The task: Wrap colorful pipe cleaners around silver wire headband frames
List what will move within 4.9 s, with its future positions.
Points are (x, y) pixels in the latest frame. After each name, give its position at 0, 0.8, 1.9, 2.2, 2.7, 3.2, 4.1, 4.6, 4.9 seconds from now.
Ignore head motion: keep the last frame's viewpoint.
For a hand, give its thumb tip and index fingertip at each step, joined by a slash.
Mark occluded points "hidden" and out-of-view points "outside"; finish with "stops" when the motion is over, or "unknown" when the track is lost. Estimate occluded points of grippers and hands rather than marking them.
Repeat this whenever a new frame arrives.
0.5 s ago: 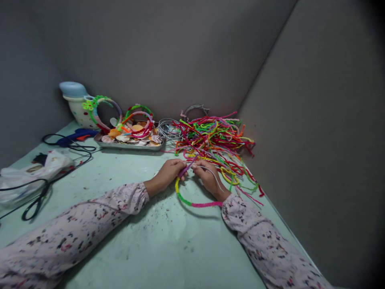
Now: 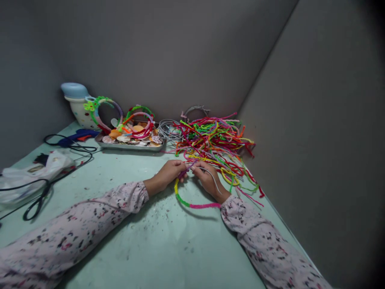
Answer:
right hand: (193, 167)/(193, 171) (193, 167)/(192, 171) (196, 165)/(193, 166) (196, 165)/(193, 166) (196, 164)/(195, 165) (196, 165)/(195, 166) (197, 163)/(196, 163) (195, 166)/(191, 165) (195, 167)/(192, 166)

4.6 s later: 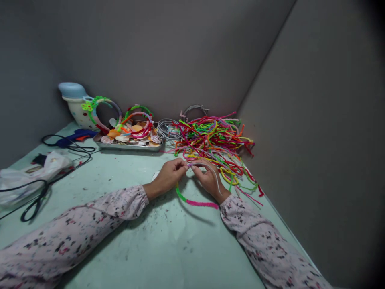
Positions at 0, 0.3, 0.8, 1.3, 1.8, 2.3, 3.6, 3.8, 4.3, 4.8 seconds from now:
wire headband partly wrapped in pink, green and yellow: (177, 189) (175, 187) (175, 186) (173, 184) (172, 180) (172, 179) (168, 188) (168, 188) (168, 188) (170, 192)
light purple pipe cleaner: (196, 163) (196, 163) (195, 163) (194, 164) (191, 165) (191, 163) (188, 165) stops

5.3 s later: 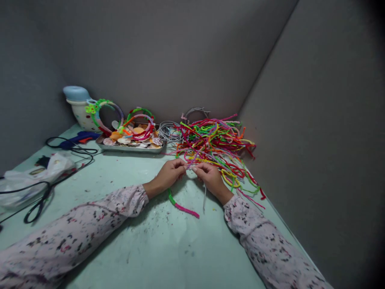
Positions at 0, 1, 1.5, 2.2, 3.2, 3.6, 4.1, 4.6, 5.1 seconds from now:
light purple pipe cleaner: (189, 165) (189, 166) (189, 166) (191, 170) (192, 172) (194, 174) (194, 178) stops

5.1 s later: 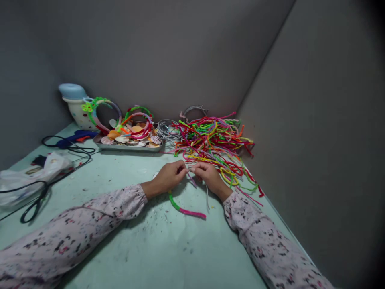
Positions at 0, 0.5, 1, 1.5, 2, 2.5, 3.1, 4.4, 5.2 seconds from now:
wire headband partly wrapped in pink, green and yellow: (170, 193) (171, 196) (171, 196) (170, 195) (171, 191) (173, 191) (171, 186) (171, 180) (171, 182)
light purple pipe cleaner: (191, 177) (190, 176) (189, 173) (190, 172) (190, 169) (193, 166) (190, 167) (189, 167) (188, 164)
right hand: (192, 169)/(194, 174) (192, 169)/(195, 174) (192, 169)/(194, 174) (193, 168)/(194, 174) (198, 162)/(194, 164) (191, 169)/(188, 166) (191, 170)/(188, 167) (191, 168)/(191, 162) (195, 166)/(193, 166)

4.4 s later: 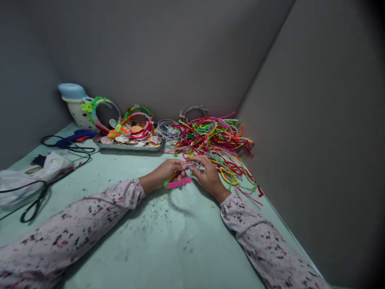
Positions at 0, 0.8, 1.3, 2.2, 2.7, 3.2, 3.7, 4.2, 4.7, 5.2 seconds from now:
wire headband partly wrapped in pink, green and yellow: (171, 179) (171, 181) (171, 182) (173, 185) stops
right hand: (191, 167)/(190, 161) (195, 165)/(193, 165) (194, 165)/(193, 165) (194, 165)/(193, 169) stops

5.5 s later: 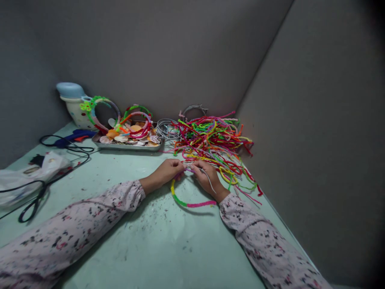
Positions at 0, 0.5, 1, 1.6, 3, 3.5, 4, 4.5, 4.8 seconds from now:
light purple pipe cleaner: (188, 169) (188, 170) (189, 170) (188, 170) (187, 170) (187, 168) (186, 167) (188, 165) (195, 162)
right hand: (192, 166)/(191, 170) (192, 166)/(192, 171) (192, 166)/(192, 170) (192, 166)/(192, 171) (192, 166)/(192, 170) (192, 166)/(192, 170) (192, 166)/(191, 170) (194, 163)/(193, 166) (190, 167)/(188, 162)

